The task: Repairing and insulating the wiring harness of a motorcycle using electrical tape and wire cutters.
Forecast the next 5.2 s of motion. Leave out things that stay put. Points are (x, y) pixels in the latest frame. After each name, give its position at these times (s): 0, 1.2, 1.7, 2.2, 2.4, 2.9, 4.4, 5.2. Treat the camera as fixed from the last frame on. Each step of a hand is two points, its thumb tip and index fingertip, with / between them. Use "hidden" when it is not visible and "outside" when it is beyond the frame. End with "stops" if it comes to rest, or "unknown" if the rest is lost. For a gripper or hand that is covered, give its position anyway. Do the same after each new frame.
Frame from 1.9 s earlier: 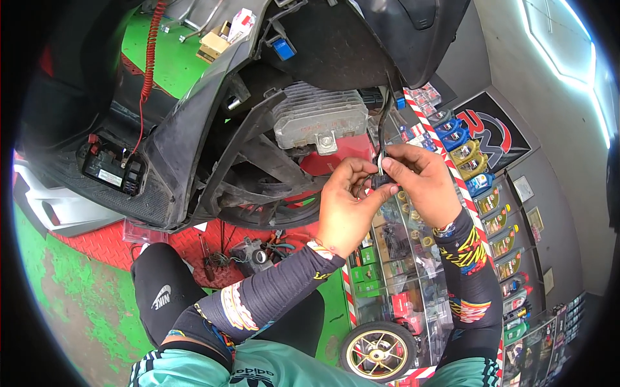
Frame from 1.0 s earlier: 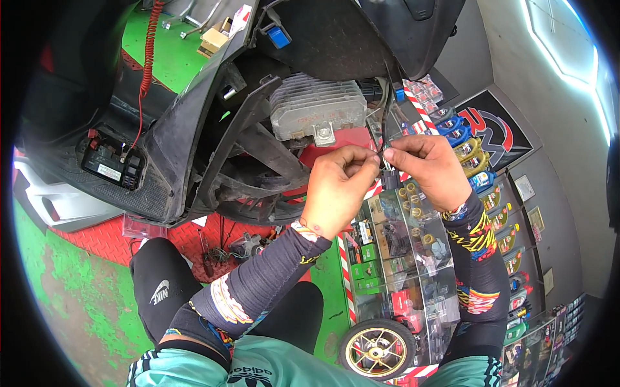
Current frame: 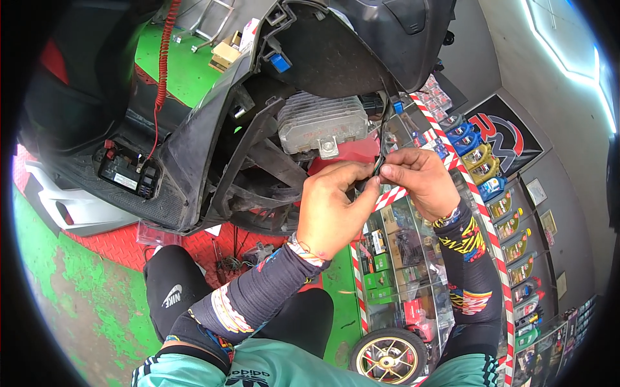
black wiring harness with connector and green wire: (380, 163) (371, 149) (356, 150) (339, 161) (322, 150) (339, 146) (346, 151) (359, 163)
roll of black electrical tape: (271, 261) (271, 261) (271, 261) (271, 261) (271, 261) (263, 260) (375, 262) (397, 205)
left hand: (372, 180)/(367, 171) (364, 169)/(357, 169) (352, 151)/(348, 154) (337, 145)/(341, 138) (319, 141)/(321, 131) (338, 148)/(333, 143) (340, 160)/(340, 159) (360, 176)/(352, 161)
right hand: (387, 167)/(379, 165) (379, 147)/(359, 150) (374, 128)/(345, 135) (366, 134)/(356, 138) (382, 167)/(361, 147) (258, 268)/(263, 260) (368, 264)/(363, 249) (388, 173)/(376, 172)

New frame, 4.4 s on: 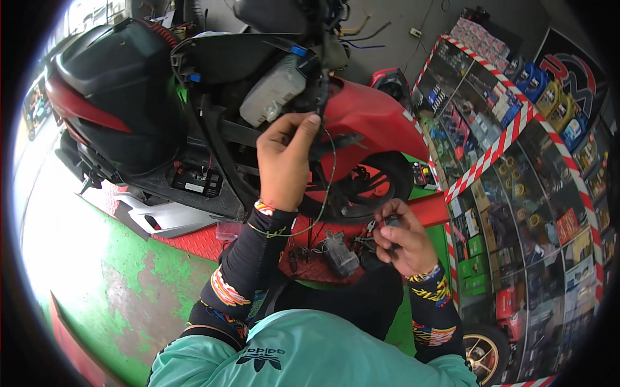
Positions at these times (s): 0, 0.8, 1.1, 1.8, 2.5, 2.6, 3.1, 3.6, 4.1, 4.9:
black wiring harness with connector and green wire: (320, 111) (335, 118) (336, 117) (334, 107) (331, 110) (330, 114) (337, 116) (331, 109) (325, 115) (330, 114)
roll of black electrical tape: (392, 227) (362, 146) (367, 148) (345, 126) (360, 128) (355, 134) (353, 128) (350, 132) hidden hidden
left hand: (313, 121)/(321, 121) (336, 129)/(333, 119) (335, 125)/(336, 119) (342, 133)/(345, 124) (332, 129)/(330, 122) (329, 127)/(325, 117) (336, 130)/(328, 119) (323, 120)/(328, 122) (323, 122)/(312, 115) (323, 127)/(326, 123)
right hand: (387, 231)/(387, 215) (358, 116)/(354, 121) (377, 124)/(365, 124) (357, 144)/(374, 99) (363, 123)/(360, 120) (360, 117)/(356, 119) (349, 122)/(346, 121) (353, 103)/(345, 112) (337, 117)/(333, 115) (334, 119)/(343, 96)

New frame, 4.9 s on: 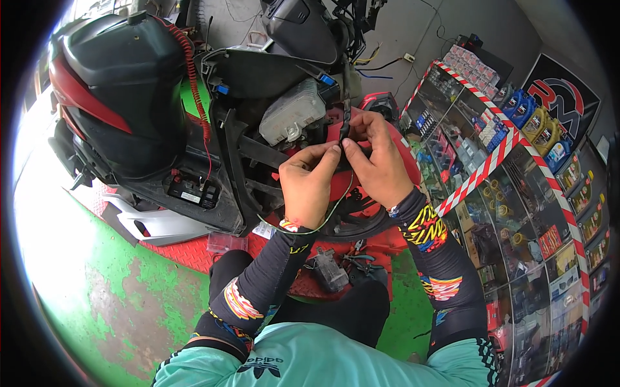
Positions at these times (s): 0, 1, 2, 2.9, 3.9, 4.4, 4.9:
black wiring harness with connector and green wire: (342, 138) (344, 136) (354, 137) (362, 132) (355, 133) (357, 128) (364, 127)
roll of black electrical tape: hidden hidden (331, 137) (337, 133) (372, 147) (369, 143) hidden
left hand: (335, 150)/(336, 147) (337, 145)/(335, 147) (353, 152)/(352, 144) (363, 146)/(345, 140) (354, 152)/(346, 144) (356, 150)/(350, 132) (359, 128)/(362, 140)
right hand: (346, 144)/(356, 123) (349, 144)/(346, 141) (357, 143)/(356, 142) (360, 129)/(339, 122) (370, 152)/(383, 159) (374, 142)/(371, 137) (372, 148)/(372, 145)

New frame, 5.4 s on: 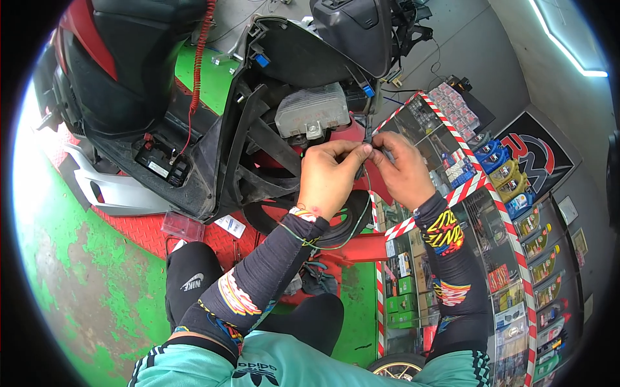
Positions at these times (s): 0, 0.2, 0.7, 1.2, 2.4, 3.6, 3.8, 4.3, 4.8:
black wiring harness with connector and green wire: (368, 142) (365, 144) (363, 147) (380, 153) (372, 150) (365, 140) (363, 142) (375, 150) (366, 153)
roll of black electrical tape: hidden hidden hidden (346, 151) (390, 170) hidden hidden (359, 135) (378, 146)
left hand: (366, 150)/(361, 156) (363, 153)/(358, 155) (363, 162)/(360, 155) (382, 168)/(377, 159) (364, 175)/(371, 151) (365, 154)/(357, 158) (361, 154)/(354, 158) (375, 158)/(364, 150) (368, 156)/(364, 137)
right hand: (372, 153)/(376, 148) (369, 153)/(373, 149) (362, 153)/(360, 153) (375, 150)/(368, 145) (400, 159)/(391, 174) (366, 152)/(361, 144) (368, 145)/(363, 133) (388, 153)/(370, 146) (379, 157)/(388, 135)

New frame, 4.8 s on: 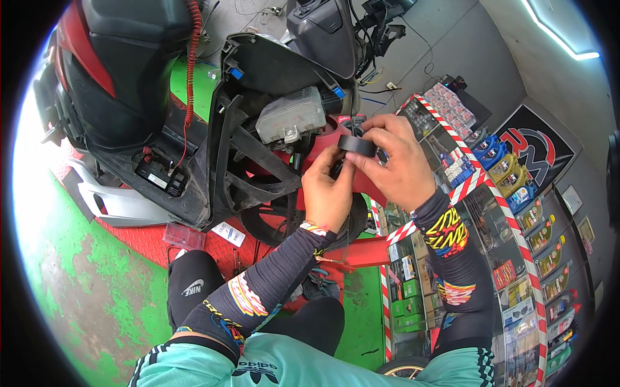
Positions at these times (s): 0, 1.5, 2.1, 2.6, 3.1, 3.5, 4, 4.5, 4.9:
black wiring harness with connector and green wire: (349, 155) (351, 145) (353, 147) (361, 144) (356, 149) stops
roll of black electrical tape: (357, 146) hidden (329, 142) (338, 147) (375, 152) (381, 159) (364, 154) (345, 149) (330, 145)
left hand: (350, 157)/(345, 139) (347, 153)/(341, 146) (351, 159)/(339, 168) (348, 157)/(329, 139) (353, 160)/(347, 137) (348, 159)/(350, 147) (346, 155)/(352, 144) (348, 160)/(342, 155) (350, 160)/(336, 153)
right hand: (358, 157)/(366, 135) (356, 146)/(351, 141) (364, 142)/(354, 145) (364, 140)/(347, 137) (360, 158)/(374, 155) (370, 160)/(381, 163) (359, 146)/(343, 145) (349, 149)/(347, 142) (353, 135)/(340, 149)

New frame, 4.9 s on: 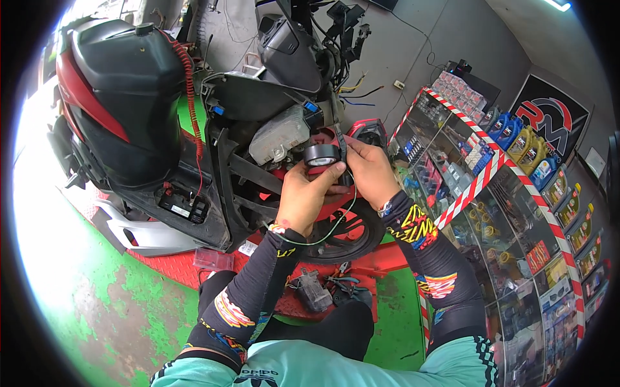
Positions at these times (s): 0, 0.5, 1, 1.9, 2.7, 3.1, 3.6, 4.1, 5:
black wiring harness with connector and green wire: (344, 155) (336, 139) (345, 160) (336, 163) (341, 162) (346, 164) (349, 155) (348, 161) (346, 171)
roll of black electrical tape: (322, 156) (332, 158) (369, 166) (336, 160) (357, 169) (366, 170) (335, 161) (335, 157) (339, 156)
left hand: (342, 167)/(330, 162) (337, 171)/(325, 150) (339, 167)/(343, 157) (331, 170)/(326, 158) (339, 176)/(325, 153) (339, 177)/(341, 160) (342, 177)/(324, 152) (350, 182)/(321, 149) (340, 175)/(327, 153)
right hand: (343, 142)/(335, 158) (329, 180)/(344, 146) (371, 168)/(367, 167) (335, 168)/(338, 149) (365, 192)/(360, 172) (372, 190)/(365, 168) (332, 166)/(330, 164) (331, 166)/(344, 122) (356, 174)/(360, 157)

